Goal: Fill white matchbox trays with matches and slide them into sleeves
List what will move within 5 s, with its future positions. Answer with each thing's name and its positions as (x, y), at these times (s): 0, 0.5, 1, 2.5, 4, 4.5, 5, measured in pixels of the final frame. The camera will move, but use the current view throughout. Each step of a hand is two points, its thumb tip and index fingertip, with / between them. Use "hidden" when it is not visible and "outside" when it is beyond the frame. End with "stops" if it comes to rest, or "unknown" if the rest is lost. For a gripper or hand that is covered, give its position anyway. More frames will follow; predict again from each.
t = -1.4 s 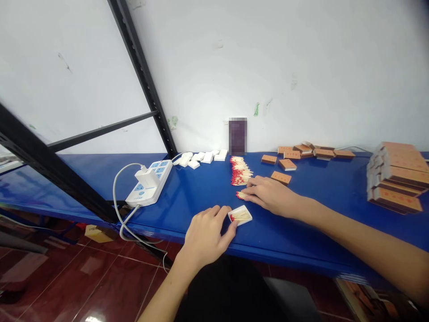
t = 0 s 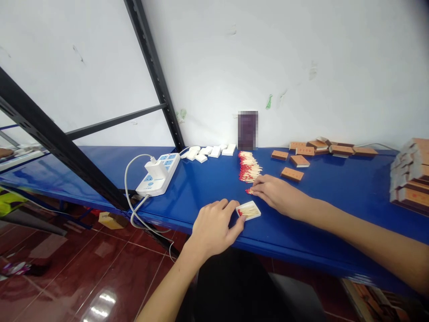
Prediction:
small bunch of red-tipped matches: (251, 191) (251, 195) (253, 195) (248, 211) (250, 211) stops
left hand: (243, 216)/(240, 209) (243, 215)/(240, 209) (243, 215)/(240, 209) (243, 220)/(240, 210) (243, 220)/(242, 205) (244, 221)/(248, 212) (243, 221)/(251, 212)
right hand: (252, 191)/(250, 197) (253, 193)/(254, 198) (257, 193)/(257, 195) (258, 207)/(253, 216) (257, 208)/(251, 207) (264, 215)/(257, 215) (258, 210)/(256, 212)

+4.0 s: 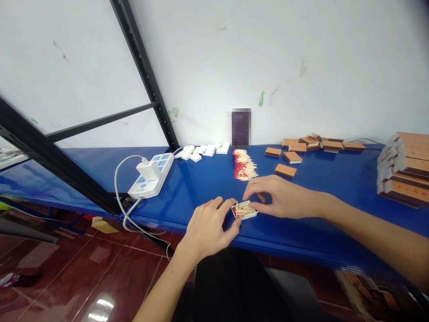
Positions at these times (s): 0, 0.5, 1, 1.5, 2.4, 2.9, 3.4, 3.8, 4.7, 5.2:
left hand: (238, 219)/(237, 203) (239, 220)/(243, 211) (239, 219)/(246, 210) (238, 219)/(248, 208) (239, 219)/(244, 211) (239, 219)/(246, 210) (237, 218)/(246, 210) (238, 219)/(243, 210) (238, 218)/(246, 207) (240, 221)/(243, 204)
right hand: (252, 206)/(246, 205) (258, 212)/(252, 213) (252, 209)/(251, 210) (251, 208)/(250, 207) (250, 210)/(246, 210) (246, 210)/(246, 211) (249, 213)/(247, 213) (254, 207)/(259, 209) (247, 213)/(253, 214) (263, 179)/(263, 180)

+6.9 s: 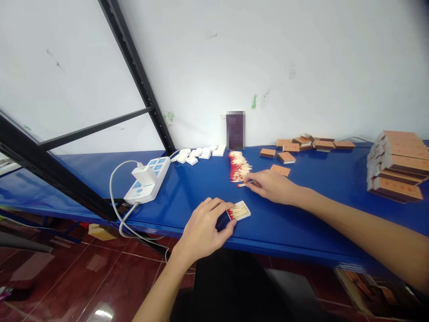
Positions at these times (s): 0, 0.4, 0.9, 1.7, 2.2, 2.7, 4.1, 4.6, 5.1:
right hand: (248, 184)/(247, 187) (258, 180)/(260, 184) (251, 181)/(252, 185) (246, 186)/(242, 189) (244, 187)/(243, 189) (243, 187)/(236, 182) (246, 184)/(242, 187) (250, 179)/(245, 182) (255, 179)/(253, 181)

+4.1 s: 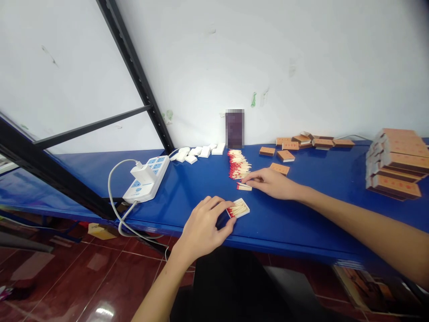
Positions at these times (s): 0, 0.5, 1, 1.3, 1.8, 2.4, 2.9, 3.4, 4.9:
right hand: (246, 182)/(242, 185) (249, 177)/(245, 180) (254, 178)/(252, 179) (254, 179)/(252, 181) (249, 183)/(251, 186) (246, 186)/(247, 191) (246, 188)/(248, 193) (246, 189)/(244, 192) (246, 195)/(238, 197)

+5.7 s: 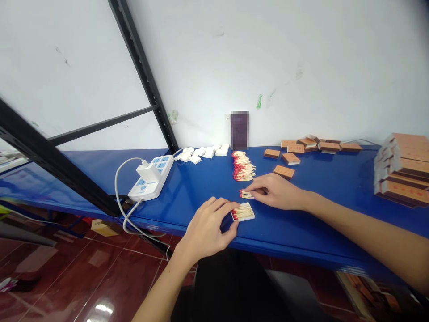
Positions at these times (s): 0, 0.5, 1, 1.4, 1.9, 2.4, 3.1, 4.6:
small bunch of red-tipped matches: (247, 194) (247, 194) (248, 196) (250, 197) (250, 198) (251, 197) (253, 193) (242, 212)
right hand: (252, 192)/(244, 195) (251, 190)/(244, 189) (247, 196)/(250, 201) (249, 197)/(250, 201) (248, 197)/(252, 202) (251, 196)/(254, 202) (255, 193)/(257, 196) (245, 205)/(247, 208)

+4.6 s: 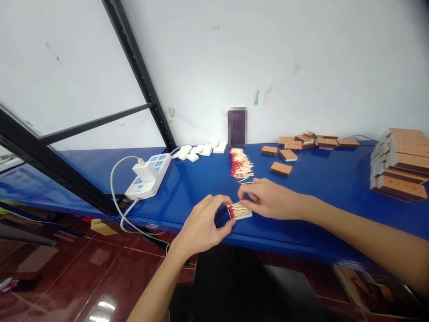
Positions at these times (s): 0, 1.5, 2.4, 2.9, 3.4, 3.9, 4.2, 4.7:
white matchbox tray: (239, 211) (240, 211) (241, 209) (236, 205) (236, 205) (235, 216) (235, 221) (236, 223)
orange matchbox sleeve: (281, 169) (281, 169) (267, 190) (258, 204) (253, 198) (239, 213) (238, 218) (240, 220)
left hand: (232, 219)/(234, 208) (234, 219)/(239, 209) (235, 219)/(238, 207) (230, 214)/(233, 198) (230, 215)/(239, 205) (241, 232)/(235, 195) (244, 237)/(239, 203) (240, 230)/(240, 199)
right hand: (242, 202)/(243, 205) (239, 203)/(241, 208) (265, 170)/(267, 169) (260, 212)/(261, 199) (252, 210)/(252, 196) (240, 227)/(236, 214) (241, 235)/(234, 220) (240, 236)/(228, 223)

